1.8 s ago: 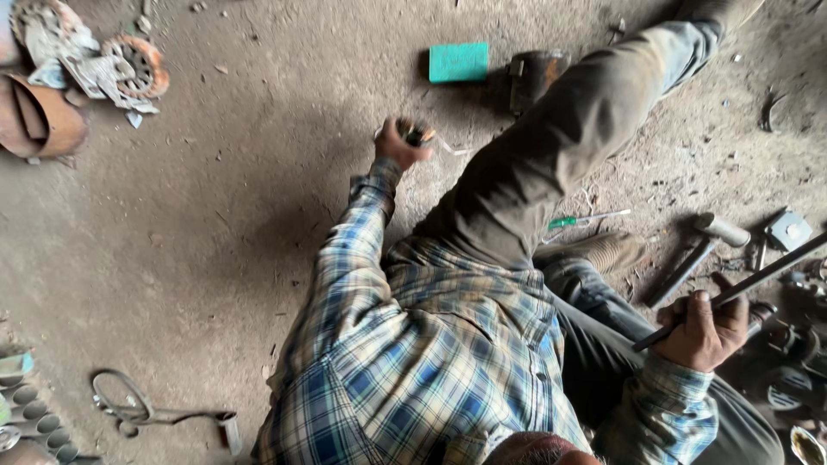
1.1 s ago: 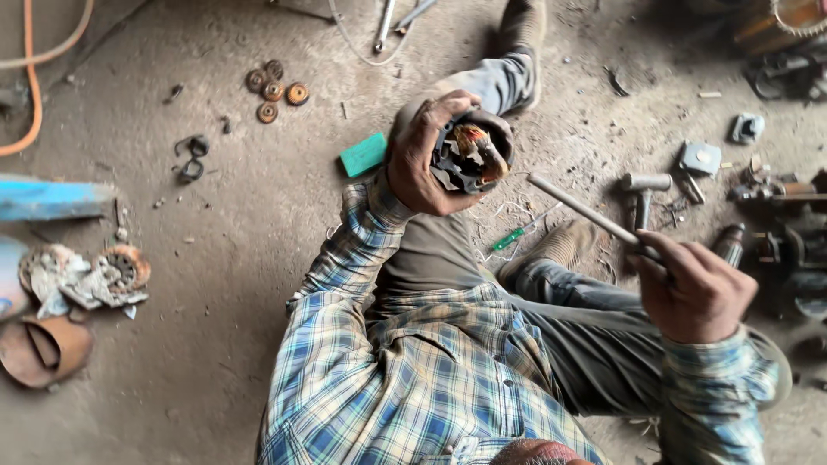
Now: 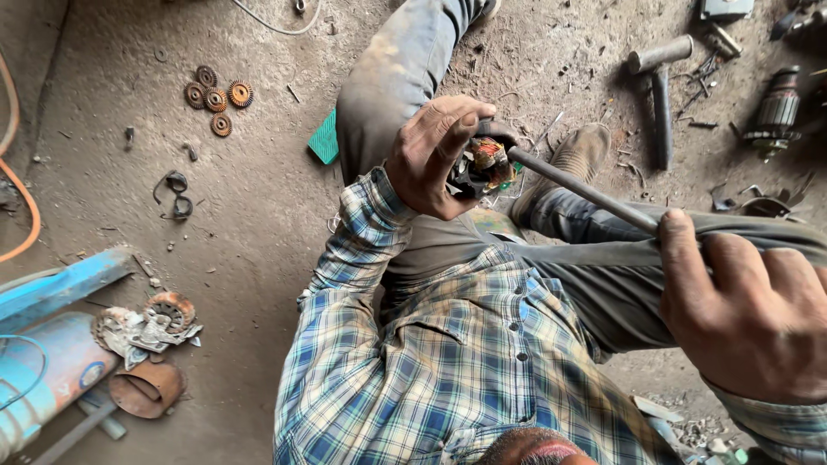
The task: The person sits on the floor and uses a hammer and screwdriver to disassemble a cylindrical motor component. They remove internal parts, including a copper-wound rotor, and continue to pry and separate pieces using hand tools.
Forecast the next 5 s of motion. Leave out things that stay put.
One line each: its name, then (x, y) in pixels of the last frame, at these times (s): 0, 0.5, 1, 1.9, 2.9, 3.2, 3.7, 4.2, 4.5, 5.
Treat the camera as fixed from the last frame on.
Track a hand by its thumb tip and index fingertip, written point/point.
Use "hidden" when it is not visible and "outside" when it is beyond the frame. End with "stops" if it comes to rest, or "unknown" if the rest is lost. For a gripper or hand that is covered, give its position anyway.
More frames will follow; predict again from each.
cylindrical motor stator with copper windings: (482, 161) (466, 155) (461, 147) (476, 102) (481, 89) (477, 99) (488, 116) (480, 109) (486, 116) (512, 134)
long steel rod chisel: (597, 198) (631, 189) (621, 165) (581, 179) (532, 210) (547, 209) (541, 212) (543, 192) (547, 204) (593, 240)
left hand: (496, 180)/(474, 117) (493, 196)/(405, 86) (463, 206)/(409, 53) (440, 90)/(474, 97) (444, 77)/(481, 72) (451, 101)/(486, 80) (473, 129)/(492, 84) (492, 127)/(465, 76) (510, 141)/(475, 84) (534, 176)/(486, 67)
right hand: (684, 269)/(680, 222) (716, 240)/(715, 214) (663, 199)/(671, 186) (615, 210)/(620, 197) (565, 253)/(565, 230) (577, 253)/(576, 232) (573, 258)/(571, 233) (577, 242)/(578, 214) (574, 260)/(566, 237) (623, 292)/(618, 269)

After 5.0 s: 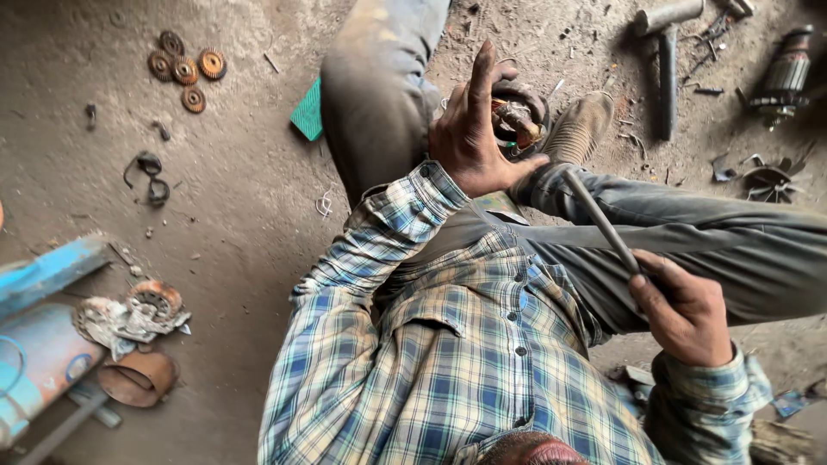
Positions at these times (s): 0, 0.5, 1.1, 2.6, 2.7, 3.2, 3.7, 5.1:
cylindrical motor stator with copper windings: (514, 120) (527, 49) (513, 64) (507, 75) (510, 77) (519, 74) (529, 70) (533, 55)
long steel rod chisel: (605, 227) (560, 95) (524, 106) (579, 99) (596, 106) (595, 110) stops
left hand: (540, 162)/(480, 48) (522, 63)/outside (506, 82)/(501, 11) (512, 62)/(489, 56) (504, 63)/(488, 71) (475, 101)/(463, 108) (515, 57)/(500, 56) (514, 59)/(511, 48)
right hand: (637, 283)/(631, 257) (595, 124)/(602, 132) (546, 130)/(546, 123) (589, 139)/(594, 128) (596, 138)/(601, 125) (559, 104)/(590, 71) (540, 77)/(551, 70) (556, 51)/(569, 44)

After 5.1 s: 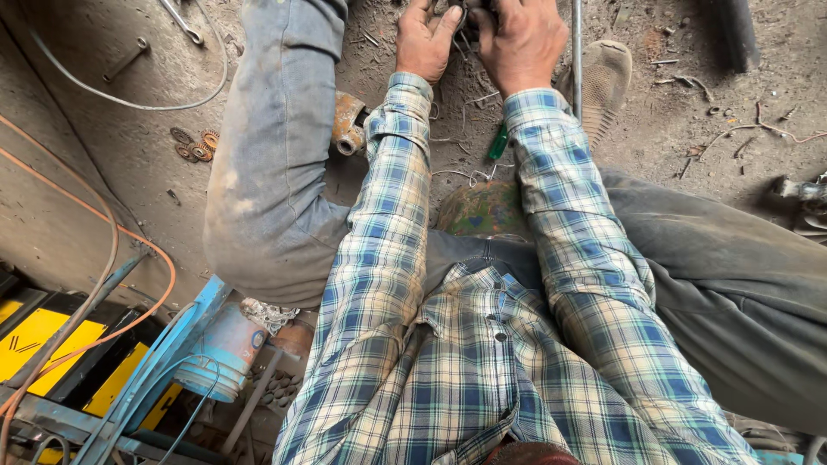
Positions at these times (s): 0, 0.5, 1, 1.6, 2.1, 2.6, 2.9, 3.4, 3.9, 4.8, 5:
cylindrical motor stator with copper windings: (465, 10) (489, 13) (496, 14) (490, 10) (491, 49) (341, 353) (227, 464) outside (169, 386) (164, 350) (199, 340)
long steel rod chisel: (576, 58) (576, 58) (576, 58) (576, 58) (576, 58) (576, 58) (576, 58) (576, 58) (615, 48) outside outside
left hand: (455, 11)/outside outside/(458, 11) outside (487, 19)/(470, 5) (464, 12)/outside (283, 401)/(269, 264) (194, 450)/(181, 387) outside (103, 367)/(109, 375) (85, 332)/(74, 317) (111, 321)/(127, 302)
right hand: (481, 10)/outside (504, 11)/outside (508, 18)/(522, 6) (498, 31)/outside (499, 55)/outside (379, 394)/(353, 317) outside (486, 227)/(498, 201) (569, 147)/(616, 115) outside outside

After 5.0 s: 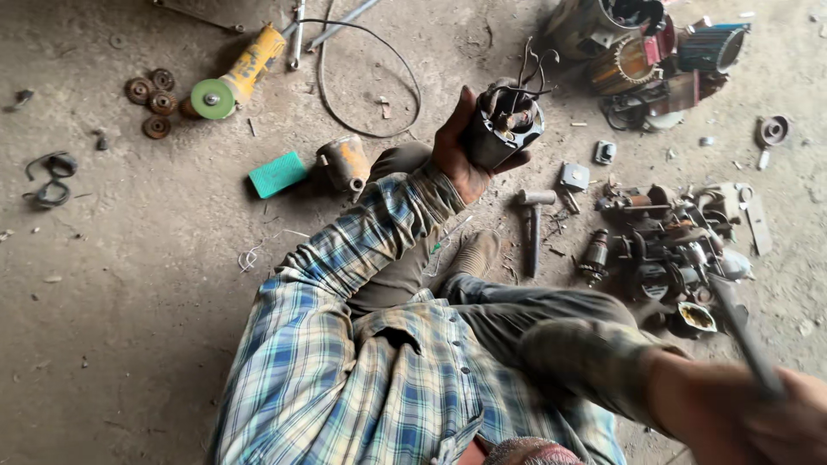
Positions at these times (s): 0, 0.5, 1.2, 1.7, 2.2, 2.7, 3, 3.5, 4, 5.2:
cylindrical motor stator with copper windings: (504, 125) (522, 144) (512, 137) (511, 139) (511, 138) (504, 144) (503, 159) (477, 151) (454, 160) (428, 176)
long steel rod chisel: (749, 346) (747, 341) (647, 228) (649, 240) (738, 331) (740, 310) (682, 234) (652, 200) (627, 180) (565, 206)
left hand: (462, 89)/(512, 94) (492, 106)/(534, 115) (493, 103)/(536, 110) (484, 104)/(522, 107) (471, 95)/(521, 101) (463, 105)/(513, 106) (465, 106)/(520, 114) (427, 118)/(489, 119) (402, 126)/(478, 118) (374, 131)/(456, 128)
right hand: (780, 440)/(758, 412) (763, 376)/(727, 336) (664, 231)/(635, 215) (672, 240)/(677, 238) (685, 264)/(658, 248) (715, 286)/(676, 264) (701, 232)/(667, 208) (655, 176)/(629, 194) (598, 180)/(581, 187) (545, 195)/(537, 191)

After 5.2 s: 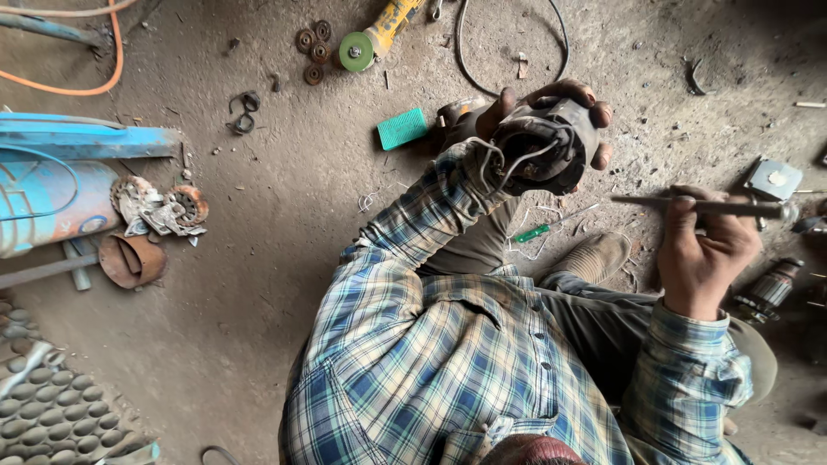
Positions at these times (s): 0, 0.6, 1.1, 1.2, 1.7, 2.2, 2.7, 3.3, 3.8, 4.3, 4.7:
cylindrical motor stator with copper windings: (543, 146) (538, 84) (581, 102) (583, 106) (596, 113) (575, 95) (566, 104) (550, 116) (585, 115) (591, 139) (597, 152)
long steel rod chisel: (704, 205) (689, 149) (691, 204) (685, 204) (703, 200) (670, 181) (695, 186) (631, 183) (643, 184) stops
green-handled screwdriver: (548, 227) (548, 227) (548, 227) (548, 227) (548, 227) (548, 227) (548, 227) (548, 227) (565, 244) (686, 228) (717, 276)
left hand: (497, 90)/(588, 97) (486, 51)/(558, 41) (546, 68)/(593, 52) (557, 76)/(599, 56) (595, 99)/(607, 70) (555, 77)/(577, 50) (548, 74)/(580, 54) (514, 89)/(550, 70) (530, 97)/(574, 78) (545, 98)/(621, 109) (562, 115)/(624, 110)
right hand: (686, 194)/(676, 188) (657, 237)/(704, 194) (762, 266)/(769, 230) (759, 271)/(770, 231) (767, 273)/(781, 227) (727, 251)/(721, 217) (723, 239)/(727, 222) (565, 218)/(579, 225) (555, 236)/(557, 249) (655, 247)/(674, 232) (691, 289)/(713, 269)

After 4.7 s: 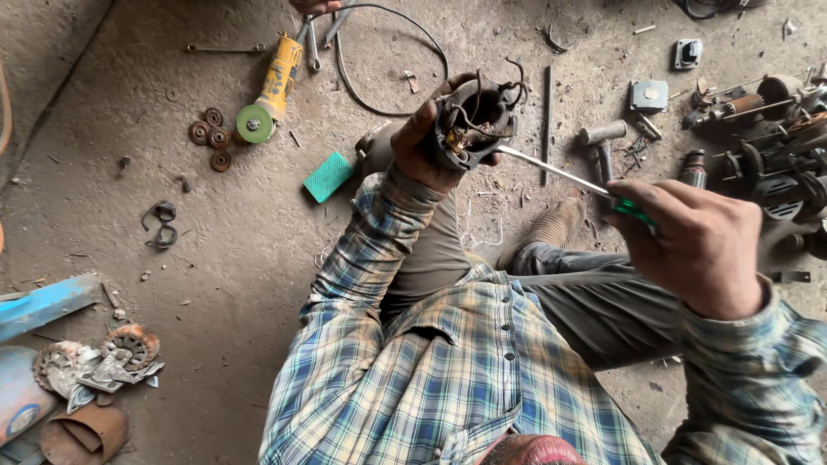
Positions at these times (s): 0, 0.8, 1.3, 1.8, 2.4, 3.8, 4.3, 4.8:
cylindrical motor stator with copper windings: (472, 124) (455, 120) (460, 121) (470, 124) (473, 128) (469, 172) (472, 178) (463, 177)
green-handled screwdriver: (601, 191) (536, 181) (549, 201) (553, 207) (548, 211) (541, 196) (556, 204) (541, 221)
left hand: (424, 106)/(476, 78) (406, 92)/(467, 75) (419, 92)/(460, 78) (431, 99)/(464, 78) (439, 107)/(464, 84) (461, 149)/(473, 139) (465, 161)/(470, 147) (456, 160)/(461, 146)
right hand: (606, 208)/(613, 182) (532, 197)/(539, 178) (556, 213)/(560, 189) (561, 228)/(562, 200) (559, 232)/(546, 213) (547, 226)/(534, 209) (553, 220)/(548, 211) (532, 241)/(532, 224)

